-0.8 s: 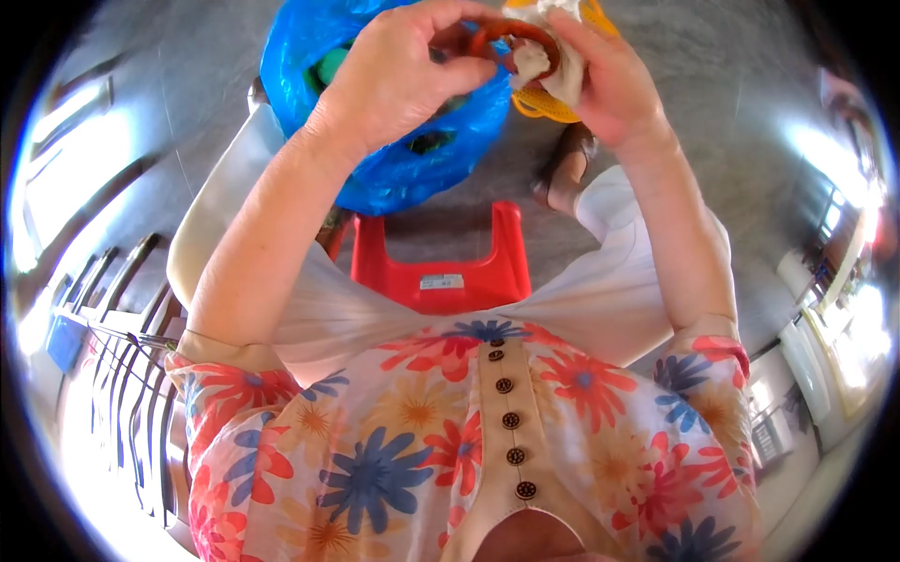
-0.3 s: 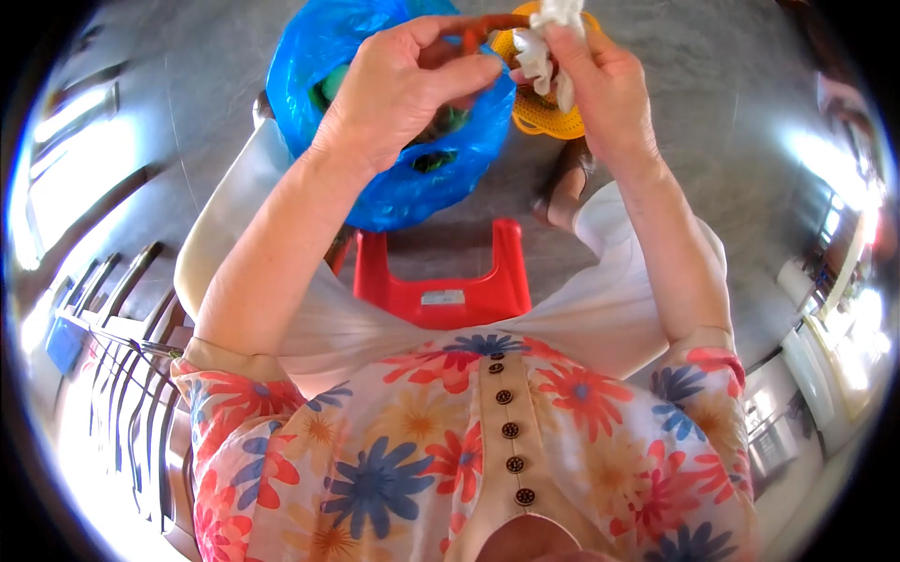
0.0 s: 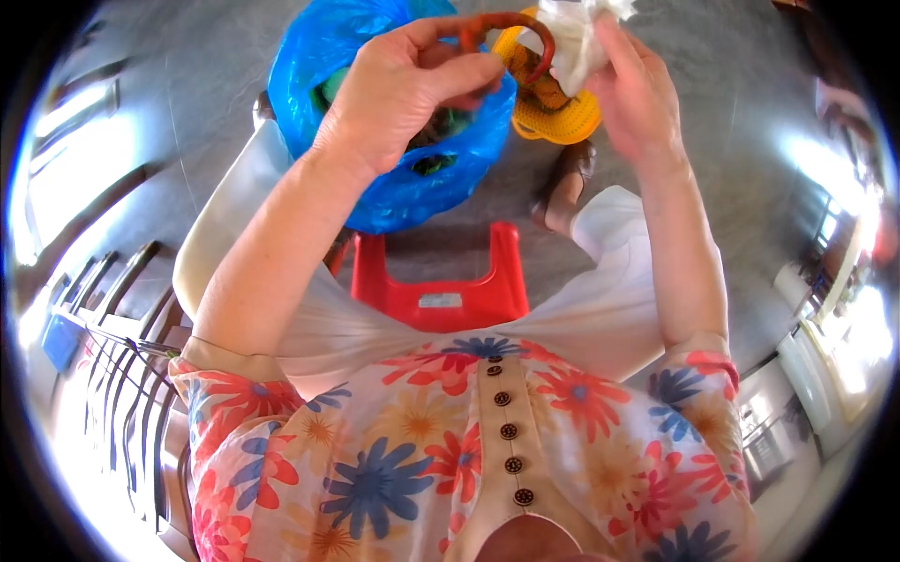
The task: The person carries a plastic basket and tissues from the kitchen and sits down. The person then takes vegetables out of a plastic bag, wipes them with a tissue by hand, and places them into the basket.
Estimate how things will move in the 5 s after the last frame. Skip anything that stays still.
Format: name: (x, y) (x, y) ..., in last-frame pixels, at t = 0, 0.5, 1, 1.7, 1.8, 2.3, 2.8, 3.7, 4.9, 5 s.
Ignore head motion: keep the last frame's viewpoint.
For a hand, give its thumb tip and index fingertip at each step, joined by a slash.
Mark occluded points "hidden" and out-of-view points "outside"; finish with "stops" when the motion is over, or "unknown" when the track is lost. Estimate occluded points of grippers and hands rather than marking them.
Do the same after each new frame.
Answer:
curved red chili pepper: (515, 20) (559, 45) hidden hidden hidden hidden hidden hidden hidden hidden
crumpled white tissue: (577, 37) (602, 39) (486, 124) (493, 182) (494, 177) (447, 87) (443, 37) (467, 17) (486, 31) (493, 9)
dark green-red chili pepper: hidden hidden hidden hidden hidden (428, 76) (432, 60) (424, 40) (463, 58) (473, 59)
left hand: (492, 60)/(488, 33) (468, 53)/(459, 23) (423, 122)/(425, 103) (440, 126)/(431, 115) (428, 123)/(426, 115) (447, 98)/(443, 87) (390, 76)/(386, 64) (432, 58)/(428, 38) (445, 27)/(454, 8) (449, 27)/(461, 6)
right hand: (595, 24)/(567, 20) (606, 43)/(601, 44) (502, 136)/(483, 116) (516, 178)/(502, 178) (513, 170)/(500, 170) (468, 103)/(455, 71) (450, 52)/(444, 60) (477, 51)/(477, 27) (480, 53)/(455, 80) (491, 29)/(461, 69)

